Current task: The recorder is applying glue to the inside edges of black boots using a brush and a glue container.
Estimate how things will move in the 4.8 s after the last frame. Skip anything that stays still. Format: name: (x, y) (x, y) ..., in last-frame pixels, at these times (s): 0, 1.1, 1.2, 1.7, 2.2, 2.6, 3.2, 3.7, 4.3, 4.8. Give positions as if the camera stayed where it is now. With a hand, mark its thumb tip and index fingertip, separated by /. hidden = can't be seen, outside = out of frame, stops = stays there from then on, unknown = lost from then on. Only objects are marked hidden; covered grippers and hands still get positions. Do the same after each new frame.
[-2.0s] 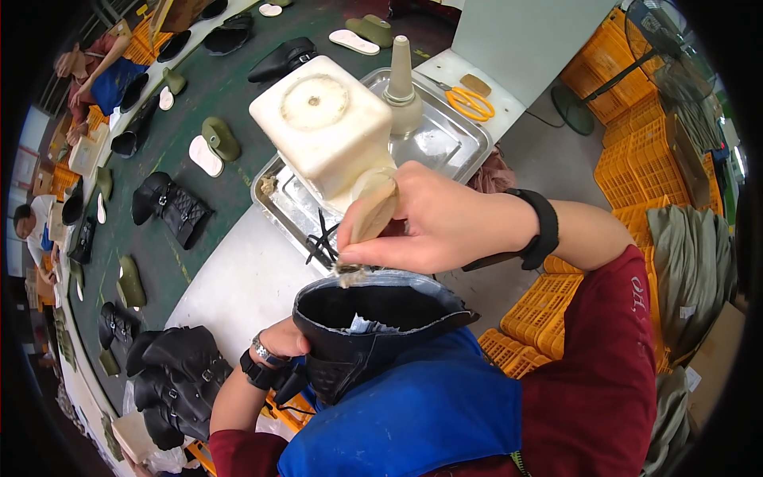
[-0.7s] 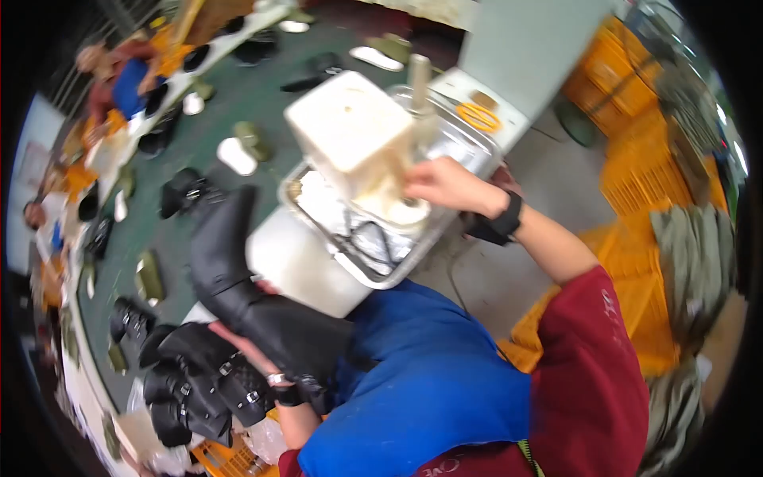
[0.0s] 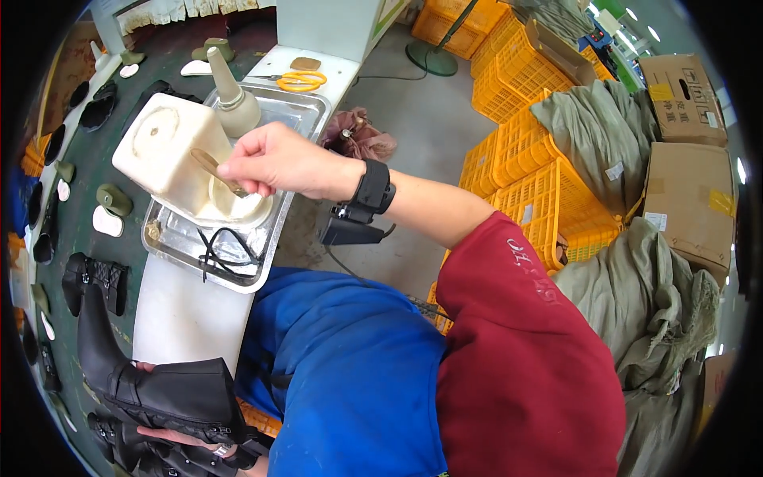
black buckled boot upper: (149, 382) (81, 430) hidden hidden (78, 419) (128, 420) (126, 336) stops
left hand: (155, 387)/(179, 341) outside outside (283, 422)/(314, 419) (182, 443)/(198, 438) (205, 466)/(180, 427) (199, 391)/(163, 392) (196, 413)/(184, 407) (188, 407)/(178, 391) (199, 395)/(193, 374)
right hand: (224, 172)/(231, 184) (85, 436)/(84, 428) unknown

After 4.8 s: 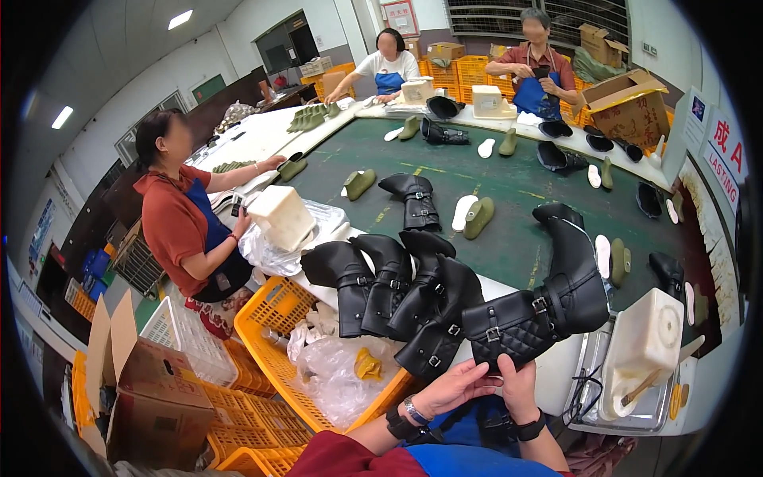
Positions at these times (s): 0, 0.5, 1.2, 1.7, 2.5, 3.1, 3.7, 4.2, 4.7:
black buckled boot upper: (539, 306) (475, 245) (319, 168) (335, 177) stops
black buckled boot upper: (442, 318) (442, 318) (442, 318) (442, 318) (457, 309) (525, 358) (549, 366) (569, 370) (536, 350)
left hand: (484, 367)/(499, 363) (418, 298)/(429, 298) (313, 173)/(314, 174) (322, 161)/(322, 164) (460, 334)/(443, 288) (514, 384)/(509, 347) (526, 417)/(525, 357) (521, 405)/(533, 358) (496, 380)/(498, 354)
right hand: (501, 356)/(500, 344) (497, 369)/(517, 330) (536, 363)/(533, 352) (521, 373)/(518, 359) (512, 426)/(514, 408) (546, 391)/(555, 374) (530, 382)/(537, 378) (541, 411)/(564, 375) (647, 396)/(638, 388)

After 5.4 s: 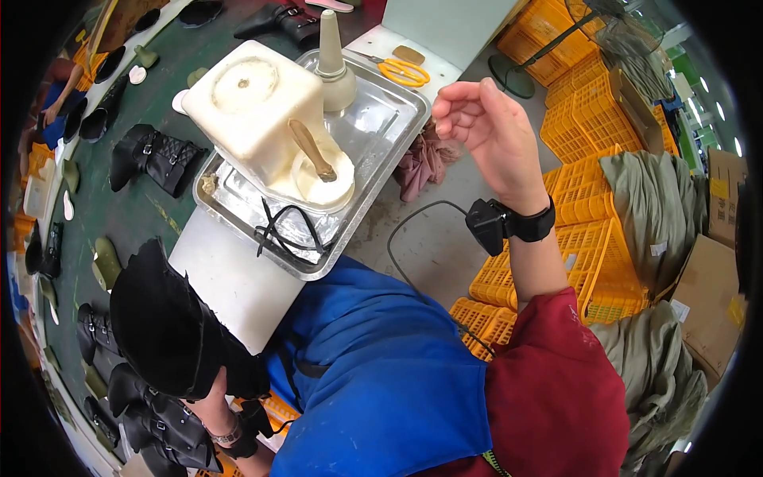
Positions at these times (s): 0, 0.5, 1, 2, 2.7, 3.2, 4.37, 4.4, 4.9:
black buckled boot upper: (179, 334) (208, 308) (234, 317) (276, 309) (262, 318) (266, 293) (253, 316) (253, 315) (255, 303)
wooden glue brush: (312, 150) (313, 153) (358, 147) (349, 168) (333, 157) (297, 150) (267, 135) (258, 135) (312, 113)
left hand: (214, 367)/(184, 352) (223, 351)/(201, 315) (223, 374)/(218, 312) (260, 378)/(249, 291) (257, 373)/(225, 300) (256, 344)/(219, 309) (254, 380)/(214, 320) (255, 381)/(215, 320) (276, 375)/(212, 309)
right hand: (486, 85)/(442, 92) (307, 168)/(327, 151) (345, 144)/(351, 141) (330, 180)/(321, 171) (310, 170)/(304, 165) (277, 160)/(276, 159) (238, 145)/(243, 148) (235, 145)/(239, 149) (289, 120)/(291, 128)

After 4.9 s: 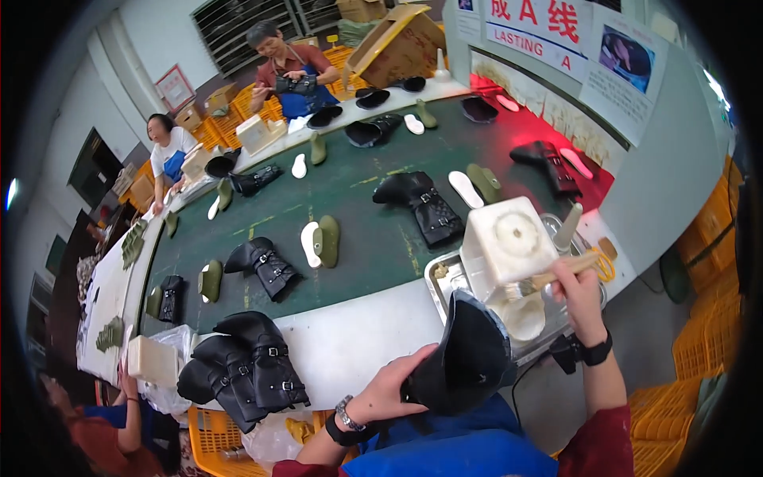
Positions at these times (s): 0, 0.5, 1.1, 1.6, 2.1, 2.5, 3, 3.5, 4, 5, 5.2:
black buckled boot upper: (463, 358) (436, 339) (393, 338) (442, 332) (450, 341) (435, 330) (431, 331) (414, 319) (420, 324) (409, 326) (401, 324)
wooden glue brush: (558, 271) (579, 289) (594, 298) (562, 300) (539, 284) (534, 301) (530, 306) (505, 341) (522, 319) (537, 304) (522, 334)
left hand: (429, 407)/(433, 343) (429, 398)/(406, 337) (401, 369)/(393, 327) (427, 368)/(417, 327) (427, 380)/(421, 336) (418, 371)/(412, 327) (419, 369)/(410, 326) (403, 351)/(393, 320) (405, 360)/(394, 325) (401, 363)/(384, 331) (397, 356)/(378, 330)
right hand: (550, 270)/(547, 274) (584, 285)/(577, 284) (597, 288)/(588, 289) (550, 295)/(543, 298) (520, 284)/(518, 285) (516, 305)/(515, 305) (510, 307)/(511, 305) (486, 345)/(486, 348) (498, 322)/(498, 319) (519, 302)/(513, 303) (502, 333)/(500, 332)

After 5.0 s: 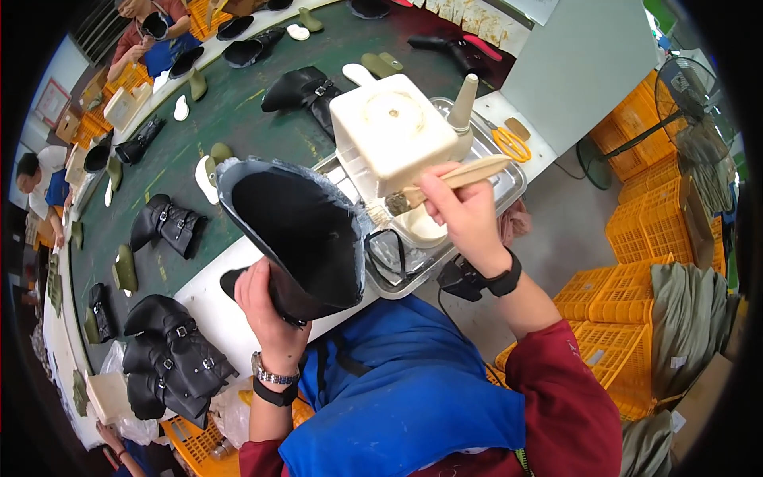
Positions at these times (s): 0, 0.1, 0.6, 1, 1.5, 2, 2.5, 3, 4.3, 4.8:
black buckled boot upper: (296, 248) (284, 249) (273, 240) (276, 221) (254, 252) (311, 290) (369, 323) (362, 328) (351, 330) (292, 273)
wooden glue brush: (444, 184) (431, 224) (388, 249) (443, 215) (461, 199) (471, 198) (478, 196) (448, 231) (449, 234) (517, 184)
left hand: (304, 294)/(265, 263) (296, 289)/(255, 265) (279, 276)/(250, 260) (289, 276)/(241, 246) (237, 276)/(265, 239) unknown
right hand: (418, 185)/(411, 189) (403, 227)/(401, 227) (368, 260)/(368, 263) (425, 217)/(424, 211) (452, 205)/(452, 203) (460, 206)/(461, 206) (459, 208)/(445, 200) (428, 259)/(422, 246) (437, 260)/(439, 258) (504, 183)/(490, 189)

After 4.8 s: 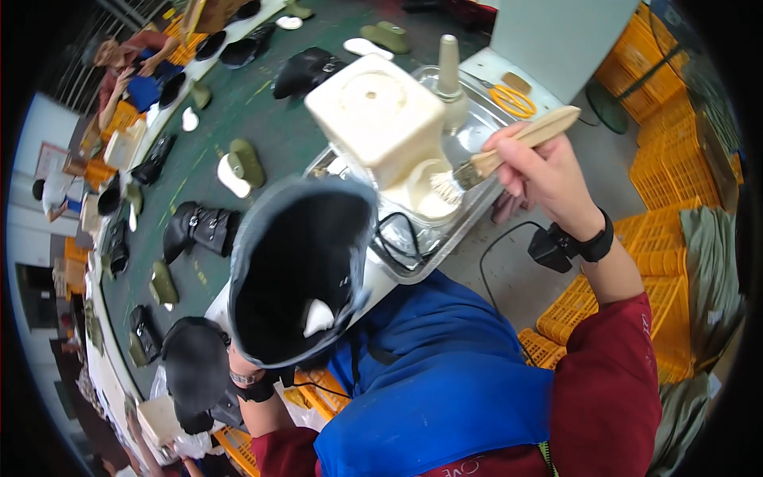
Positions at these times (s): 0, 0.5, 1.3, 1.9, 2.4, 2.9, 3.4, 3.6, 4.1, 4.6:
black buckled boot upper: (298, 274) (289, 250) (251, 302) (249, 319) (233, 365) (231, 377) (249, 328) (251, 312) (265, 271) (254, 294)
wooden glue brush: (513, 145) (398, 267) (445, 180) (426, 176) stops
left hand: (301, 325)/(258, 267) (283, 293)/(263, 277) (246, 328)/(250, 297) (221, 339)/(257, 294) (220, 383)/(245, 351) (230, 393)/(220, 366) (276, 344)/(226, 351) (280, 343)/(231, 340) (294, 333)/(294, 317) (261, 362)/(269, 324)
right hand: (498, 146)/(485, 155) (379, 282)/(373, 275) (440, 191)/(444, 183) (390, 305)/(388, 299) (306, 352)/(306, 349) (312, 356)/(309, 352) (311, 376)/(282, 339) (307, 347)/(288, 323) (302, 326)/(288, 296) (306, 347)/(290, 301)

